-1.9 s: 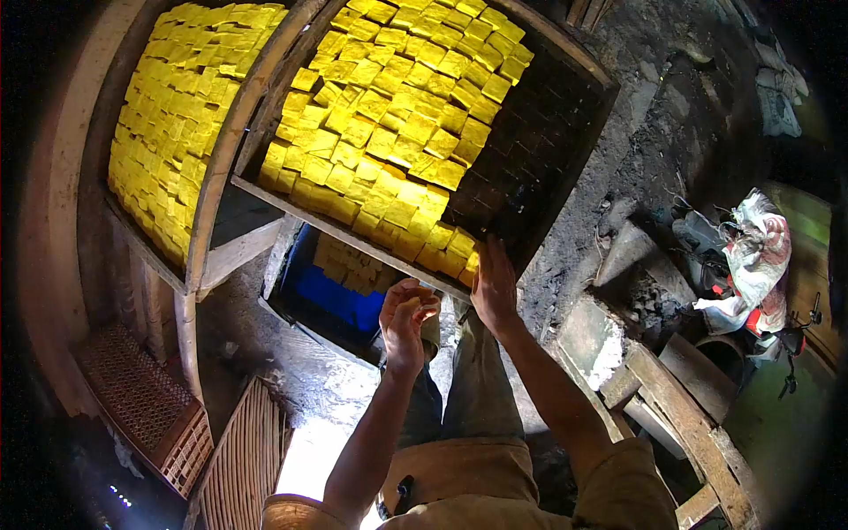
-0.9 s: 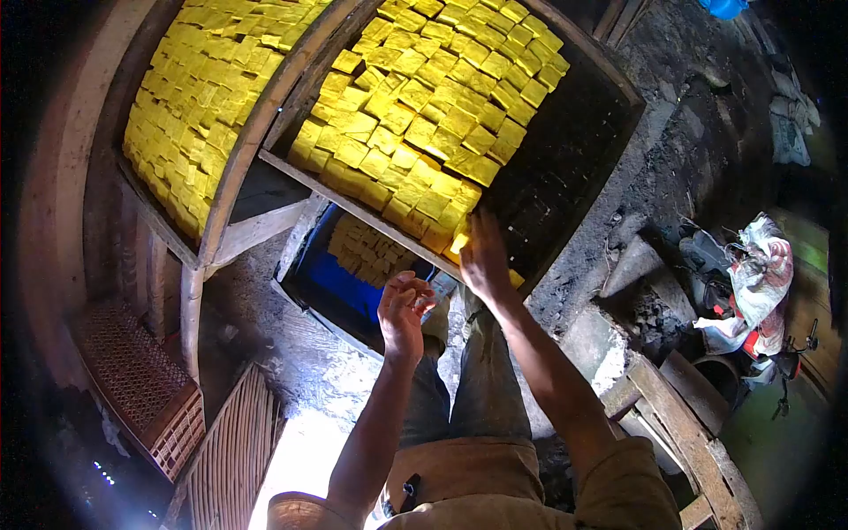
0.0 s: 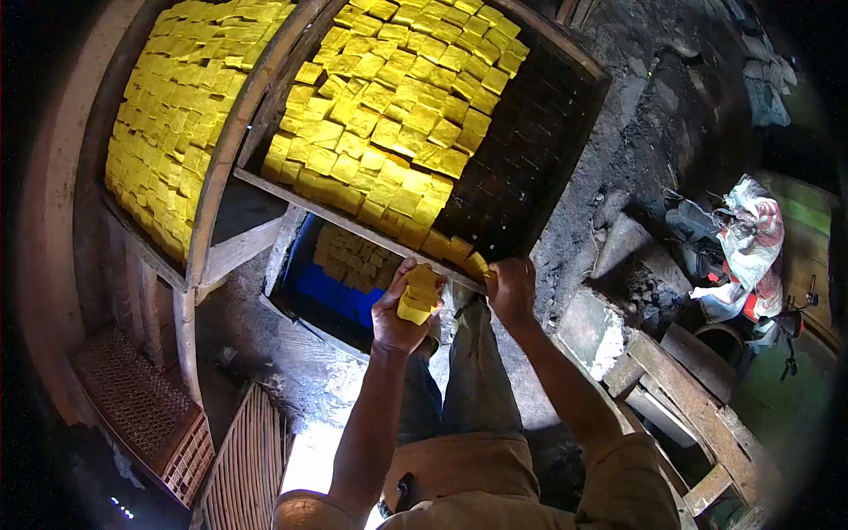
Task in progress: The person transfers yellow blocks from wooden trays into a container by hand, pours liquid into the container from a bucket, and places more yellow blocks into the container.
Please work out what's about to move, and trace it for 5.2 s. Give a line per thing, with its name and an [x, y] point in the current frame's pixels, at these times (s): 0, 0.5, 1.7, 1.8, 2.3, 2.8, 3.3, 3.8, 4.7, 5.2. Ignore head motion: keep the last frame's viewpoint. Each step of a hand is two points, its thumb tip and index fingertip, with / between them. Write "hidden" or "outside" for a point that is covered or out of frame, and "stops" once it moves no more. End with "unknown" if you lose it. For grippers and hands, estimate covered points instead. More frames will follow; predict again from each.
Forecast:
stack of yellow blocks: [419, 294] [390, 313] [365, 320] [369, 321] [377, 344] [355, 370] [343, 365] [350, 349] hidden hidden
stack of yellow blocks: [478, 268] [469, 262] [462, 245] [443, 245] [426, 241] [405, 263] hidden hidden hidden hidden
left hand: [400, 279]/[410, 263] [366, 305]/[383, 281] [342, 317]/[357, 287] [343, 318]/[359, 287] [351, 344]/[369, 319] [334, 372]/[345, 349] [332, 371]/[334, 348] [336, 356]/[340, 323] [332, 341]/[342, 323] [341, 328]/[342, 316]
right hand: [492, 276]/[493, 262] [475, 269]/[477, 246] [460, 253]/[456, 227] [440, 248]/[438, 228] [419, 242]/[427, 233] [399, 265]/[394, 247] [395, 258]/[391, 250] [356, 296]/[355, 274] [406, 248]/[399, 236] [407, 307]/[402, 293]

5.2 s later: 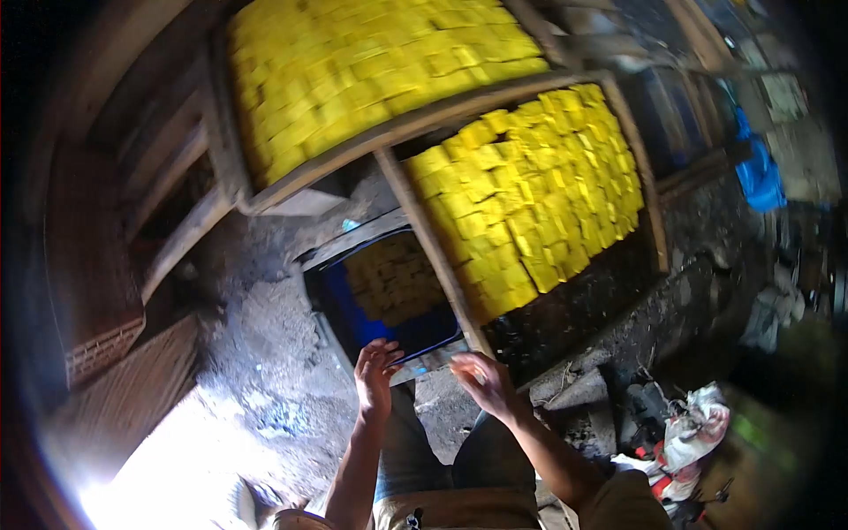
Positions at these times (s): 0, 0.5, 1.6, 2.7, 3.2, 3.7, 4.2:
stack of yellow blocks: hidden [640, 223] [622, 159] [631, 195] [617, 245] [625, 251] [618, 252]
stack of yellow blocks: hidden hidden hidden hidden [642, 219] [626, 209] [620, 190]
left hand: [378, 354]/[382, 343] [592, 335]/[588, 327] [580, 266]/[578, 255] [621, 173]/[625, 169] [610, 222]/[615, 221] [622, 233]/[621, 220] [612, 241]/[613, 226]
right hand: [459, 373]/[459, 359] [642, 230]/[650, 220] [623, 161]/[631, 155] [655, 195]/[651, 178] [641, 220]/[648, 214] [624, 208]/[631, 195] [618, 190]/[627, 177]

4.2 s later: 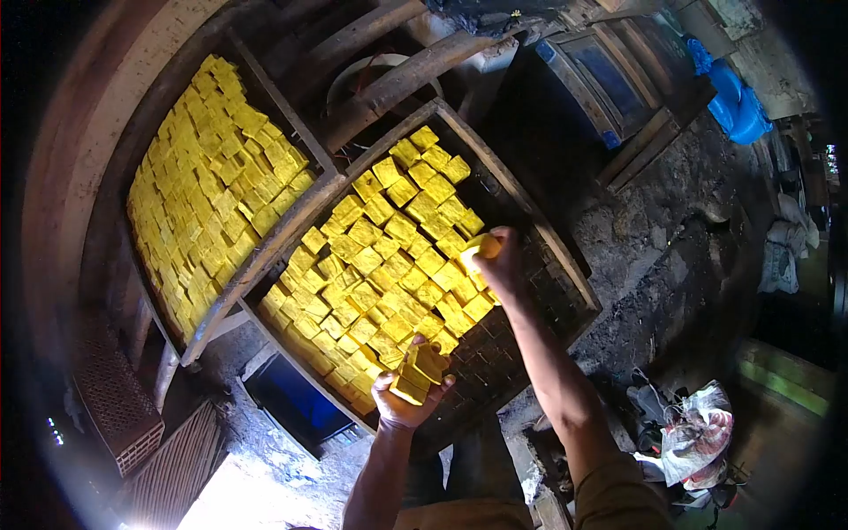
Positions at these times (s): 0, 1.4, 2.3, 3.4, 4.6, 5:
stack of yellow blocks: [419, 372] [420, 378] [405, 394] [408, 394] [385, 414] [376, 421]
stack of yellow blocks: hidden [497, 295] [456, 274] hidden hidden hidden
stack of yellow blocks: hidden hidden hidden [469, 315] [441, 286] [428, 284]
left hand: [389, 374]/[419, 337] [383, 370]/[422, 346] [365, 388]/[408, 364] [399, 364]/[427, 358] [359, 405]/[388, 391] [346, 413]/[373, 399]
right hand: [477, 252]/[492, 228] [492, 295]/[499, 282] [459, 275]/[471, 250] [427, 383]/[418, 353] [445, 282]/[454, 258] [433, 283]/[442, 252]

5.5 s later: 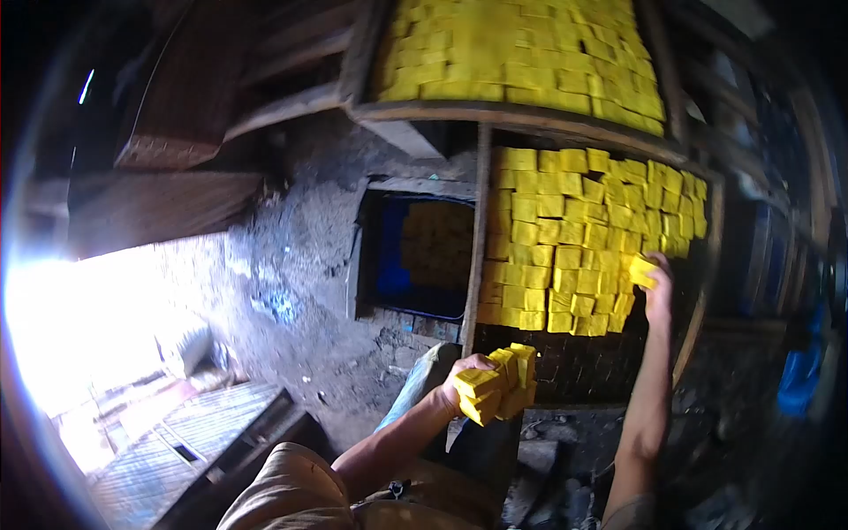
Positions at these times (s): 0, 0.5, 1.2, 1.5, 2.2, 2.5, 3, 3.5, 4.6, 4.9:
stack of yellow blocks: [496, 384] [382, 368] [352, 312] [357, 307] [379, 289] [386, 299] [368, 294] [387, 288] [368, 292] [395, 264]
stack of yellow blocks: [644, 273] [391, 305] hidden hidden hidden hidden hidden hidden hidden hidden
left hand: [485, 364]/[510, 367] [366, 353]/[401, 352] [341, 309]/[371, 305] [344, 303]/[373, 301] [388, 272]/[405, 274] [375, 280]/[401, 285] [355, 278]/[386, 285] [379, 267]/[404, 275] [366, 291]/[378, 274] [376, 251]/[393, 244]
right hand: [653, 272]/[647, 256] [429, 317]/[426, 294] [470, 258]/[471, 247] [475, 257]/[476, 245] [370, 306]/[354, 281] [440, 247]/[434, 227] [467, 234]/[471, 223] [376, 287]/[389, 265] [409, 250]/[416, 241] [389, 276]/[392, 252]

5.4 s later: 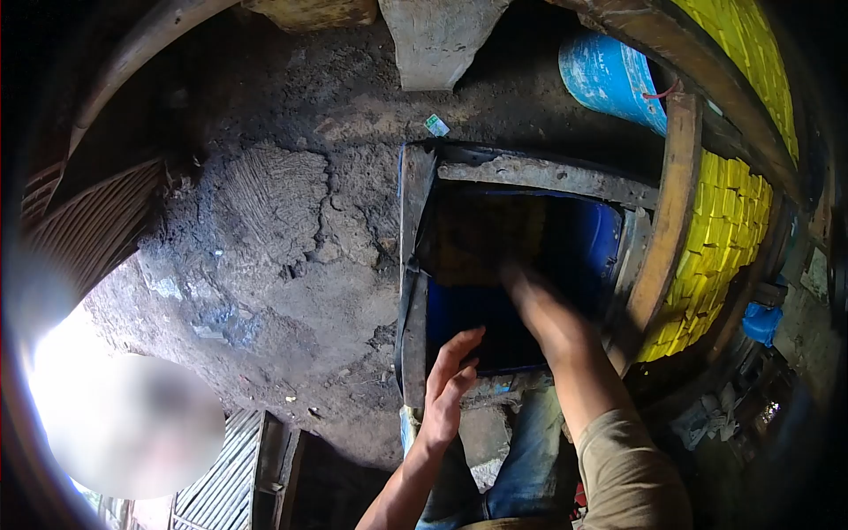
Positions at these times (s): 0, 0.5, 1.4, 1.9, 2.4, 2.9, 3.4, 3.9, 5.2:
stack of yellow blocks: hidden hidden hidden hidden [716, 338] [729, 324] [725, 305] [738, 288] [717, 384]
left hand: [470, 370]/[472, 331] [464, 373]/[465, 339] [468, 379]/[467, 349] [546, 404]/[542, 380] [708, 391]/[709, 370] [719, 385]/[720, 365] [725, 384]/[725, 366] [733, 348]/[726, 326] [725, 378]/[724, 359]
right hand: [446, 230]/[440, 210] [487, 200]/[489, 189] [492, 189]/[496, 183] [692, 374]/[699, 361] [716, 334]/[721, 334] [727, 318]/[735, 313] [725, 305]/[733, 296] [737, 285]/[751, 277] [714, 329]/[726, 319]

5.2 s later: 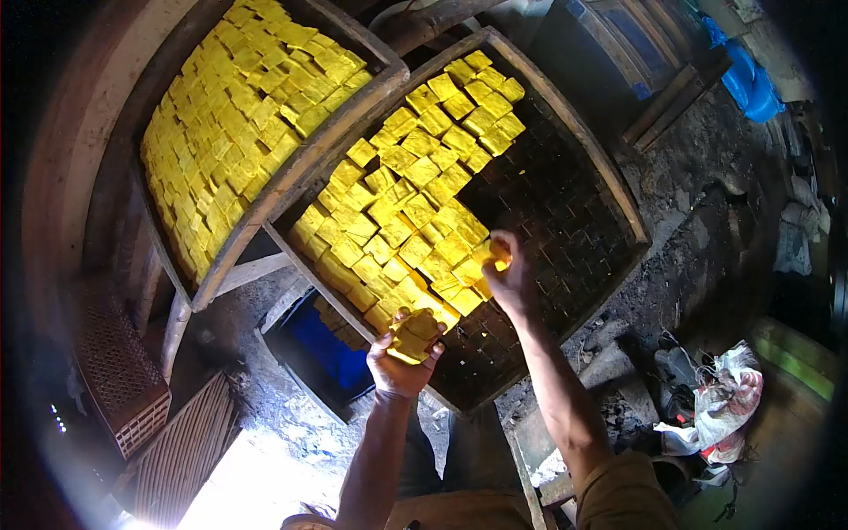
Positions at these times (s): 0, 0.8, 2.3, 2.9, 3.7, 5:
stack of yellow blocks: [415, 335] [388, 338] [402, 368] [388, 375] [382, 377] [405, 390]
stack of yellow blocks: [496, 253] [450, 220] hidden hidden hidden hidden
stack of yellow blocks: hidden hidden [455, 291] [440, 269] [439, 238] hidden
left hand: [386, 334]/[406, 311] [360, 340]/[376, 315] [362, 361]/[389, 335] [347, 371]/[373, 344] [341, 374]/[367, 347] [380, 379]/[414, 351]
right hand: [482, 258]/[490, 236] [451, 222]/[456, 202] [461, 287]/[471, 267] [441, 269]/[454, 243] [429, 243]/[441, 224] [464, 317]/[467, 302]

